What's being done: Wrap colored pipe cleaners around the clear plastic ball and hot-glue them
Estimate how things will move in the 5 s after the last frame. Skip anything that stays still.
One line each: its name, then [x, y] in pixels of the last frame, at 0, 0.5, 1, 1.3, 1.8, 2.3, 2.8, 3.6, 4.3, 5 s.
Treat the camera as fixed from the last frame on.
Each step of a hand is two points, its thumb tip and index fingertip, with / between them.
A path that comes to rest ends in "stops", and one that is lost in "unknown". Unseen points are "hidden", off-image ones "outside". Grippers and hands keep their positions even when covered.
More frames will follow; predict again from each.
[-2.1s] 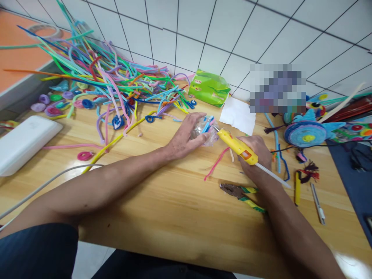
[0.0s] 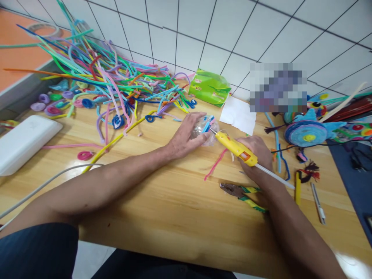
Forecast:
yellow hot glue gun: hidden [236, 149] [236, 148] [237, 147] [239, 145] [239, 146] [240, 148] [241, 145] [242, 143] [243, 141]

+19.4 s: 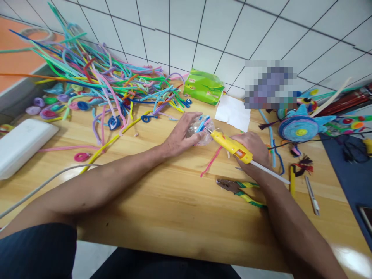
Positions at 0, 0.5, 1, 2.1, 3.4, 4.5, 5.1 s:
yellow hot glue gun: [231, 146] [234, 145] [234, 142] [237, 142] [261, 122] stops
hot pink pipe cleaner: [213, 158] [213, 158] [213, 158] [213, 158] [213, 158] [234, 147] [258, 148]
right hand: [228, 146]/[225, 146] [232, 145]/[229, 143] [232, 144]/[230, 141] [232, 143]/[233, 141] [254, 135]/[259, 132] [220, 161]/[229, 161] [217, 149]/[219, 148]

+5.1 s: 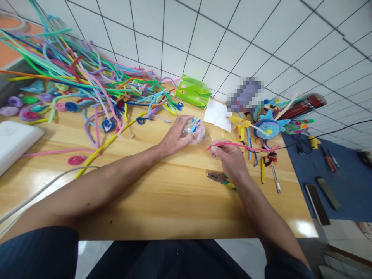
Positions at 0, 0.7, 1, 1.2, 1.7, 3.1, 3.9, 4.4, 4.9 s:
hot pink pipe cleaner: [238, 145] [239, 124] [225, 128] [220, 133] [223, 127] [234, 131] [224, 119] [217, 105] [219, 102]
right hand: [208, 147]/[209, 147] [207, 140]/[207, 137] [207, 151]/[207, 145] [208, 158]/[210, 153] [209, 153]/[213, 157] [208, 144]/[211, 146] [209, 134]/[214, 139] [201, 126]/[209, 132] [200, 126]/[206, 130]

